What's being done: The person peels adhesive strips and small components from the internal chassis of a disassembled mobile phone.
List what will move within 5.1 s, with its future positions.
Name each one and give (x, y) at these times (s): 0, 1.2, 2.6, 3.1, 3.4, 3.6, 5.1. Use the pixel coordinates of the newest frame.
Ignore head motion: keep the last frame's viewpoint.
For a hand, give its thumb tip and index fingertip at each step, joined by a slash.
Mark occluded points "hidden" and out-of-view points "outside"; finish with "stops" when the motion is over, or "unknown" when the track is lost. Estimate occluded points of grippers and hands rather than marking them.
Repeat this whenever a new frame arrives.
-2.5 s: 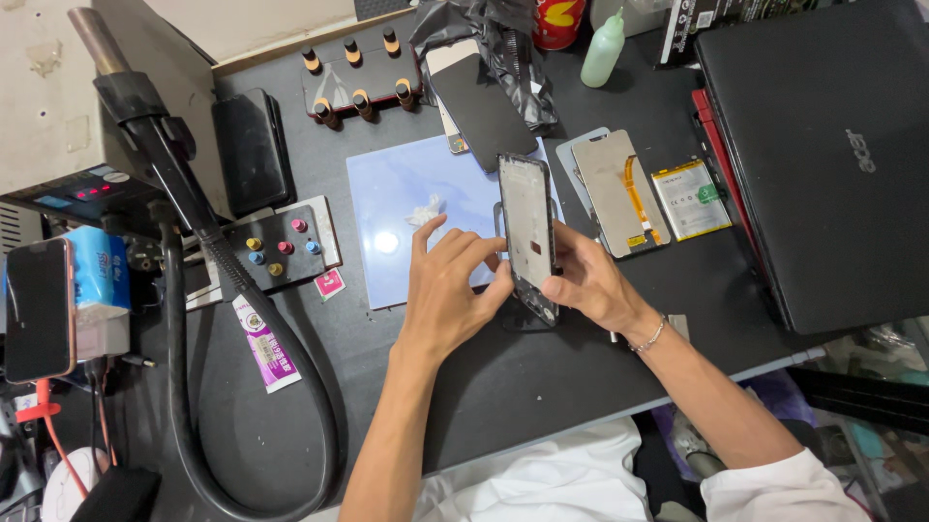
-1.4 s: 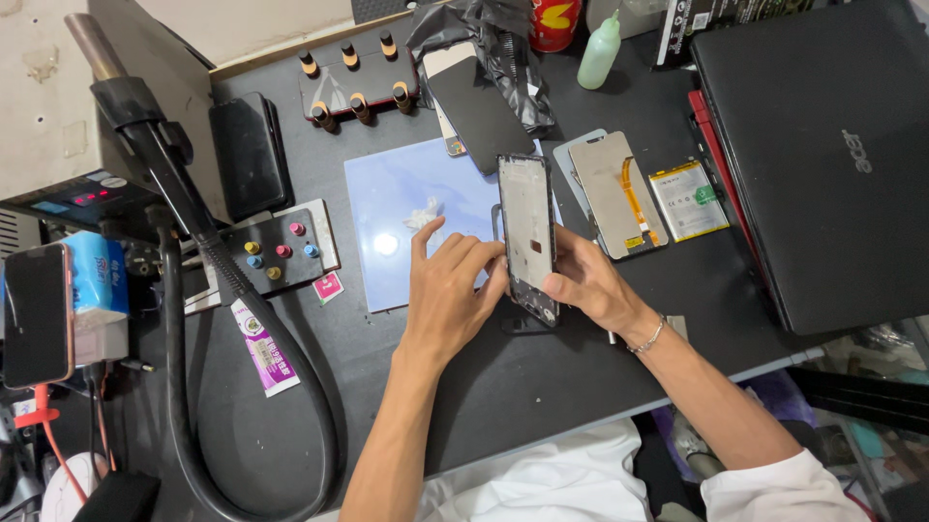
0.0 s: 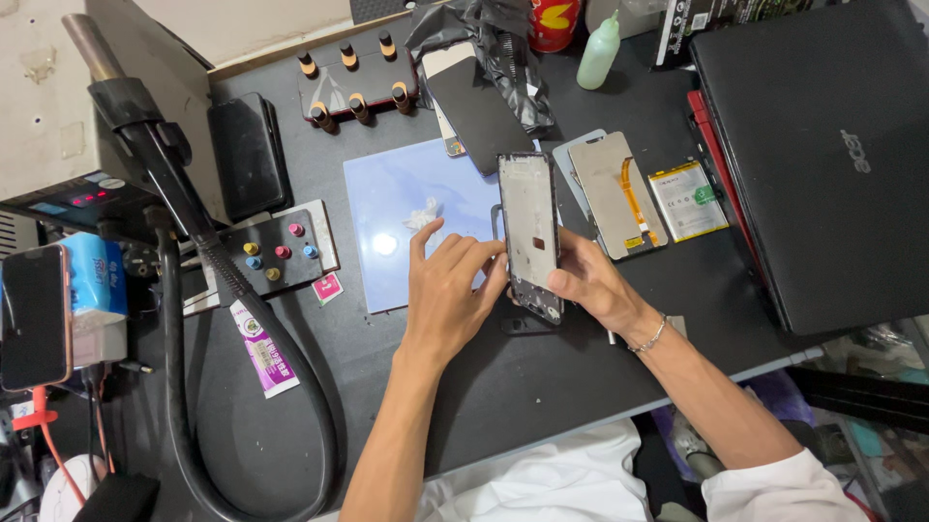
right hand: (552, 282)/(520, 238) (554, 283)/(518, 240) (546, 287)/(517, 238) (533, 304)/(512, 248) (536, 303)/(514, 245) (542, 299)/(517, 239) (558, 280)/(516, 245)

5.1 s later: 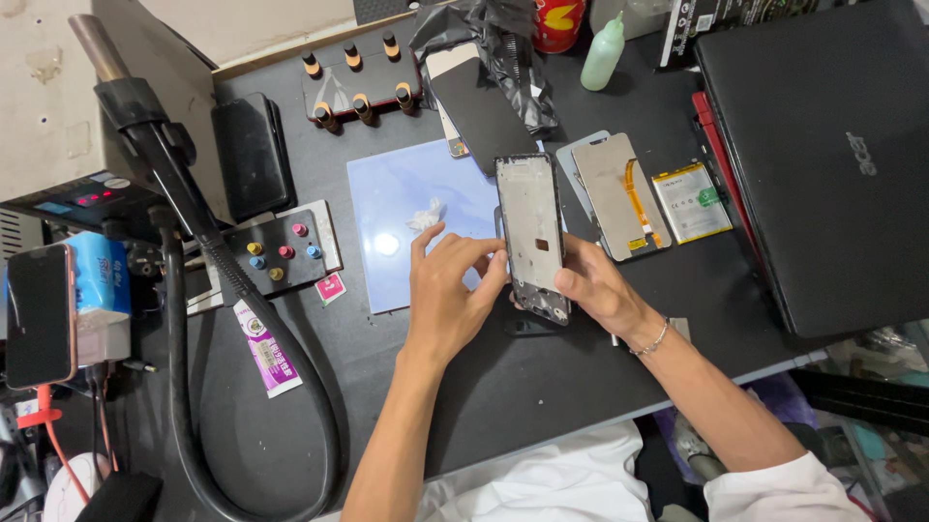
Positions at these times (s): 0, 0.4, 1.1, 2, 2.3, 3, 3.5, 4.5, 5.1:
phone chassis with grey inner plate: (533, 239) (532, 240) (531, 243) (525, 248) (522, 252) (517, 258) (510, 265) (512, 269) (517, 271)
left hand: (501, 257)/(505, 253) (503, 265)/(507, 254) (500, 263)/(504, 252) (495, 258)/(500, 252) (502, 265)/(502, 253) (488, 252)/(488, 248) (488, 259)/(486, 252) (485, 257)/(485, 253) (481, 253)/(470, 200)
right hand: (562, 280)/(520, 245) (560, 282)/(522, 240) (561, 281)/(522, 240) (556, 286)/(514, 253) (549, 293)/(515, 243) (544, 299)/(509, 253) (534, 313)/(508, 254) (539, 321)/(508, 253) (553, 314)/(509, 263)

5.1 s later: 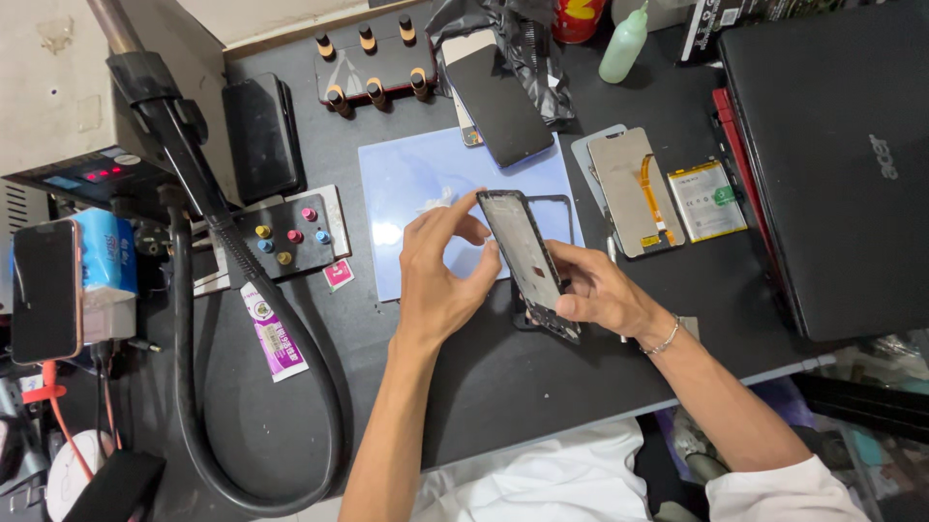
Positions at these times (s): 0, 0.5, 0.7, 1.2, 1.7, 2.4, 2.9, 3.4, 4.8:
right hand: (563, 310)/(519, 257) (543, 326)/(516, 247) (540, 330)/(514, 248) (543, 327)/(515, 249) (539, 329)/(512, 249) (547, 328)/(513, 258) (548, 324)/(515, 255) (546, 330)/(512, 261) (576, 308)/(518, 256)

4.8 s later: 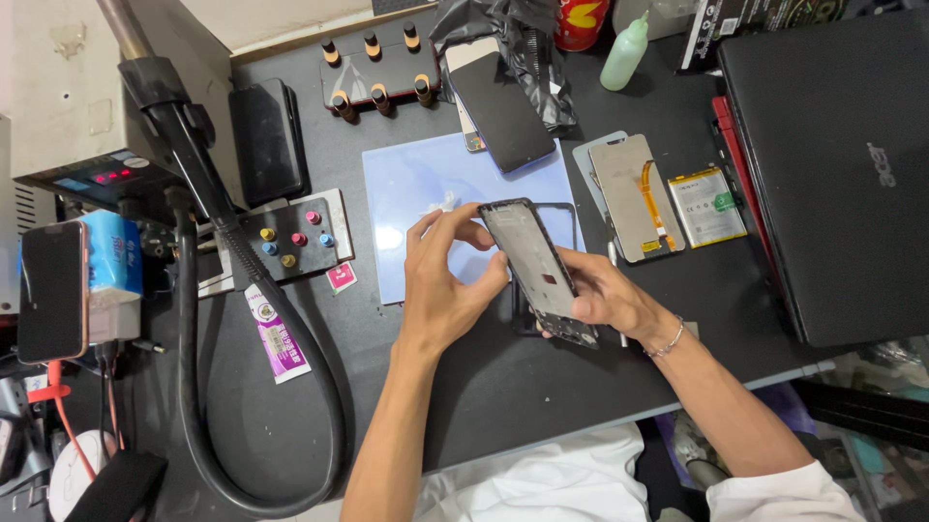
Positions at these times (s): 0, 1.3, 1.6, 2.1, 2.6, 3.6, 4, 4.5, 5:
phone chassis with grey inner plate: (537, 273) (549, 266) (551, 264) (551, 280) (558, 271) (558, 273) (561, 271) (574, 256) (613, 253)
left hand: (500, 258)/(483, 207) (466, 231)/(476, 220) (462, 228)/(476, 219) (474, 247)/(478, 238) (463, 240)/(476, 229) (472, 246)/(475, 236) (471, 239)/(482, 226) (483, 238)/(491, 234) (500, 260)/(508, 252)
right hand: (580, 310)/(522, 258) (608, 280)/(540, 283) (615, 271)/(547, 273) (598, 302)/(535, 276) (613, 280)/(539, 266) (608, 272)/(532, 262) (618, 260)/(548, 253) (614, 253)/(557, 235) (565, 306)/(591, 190)

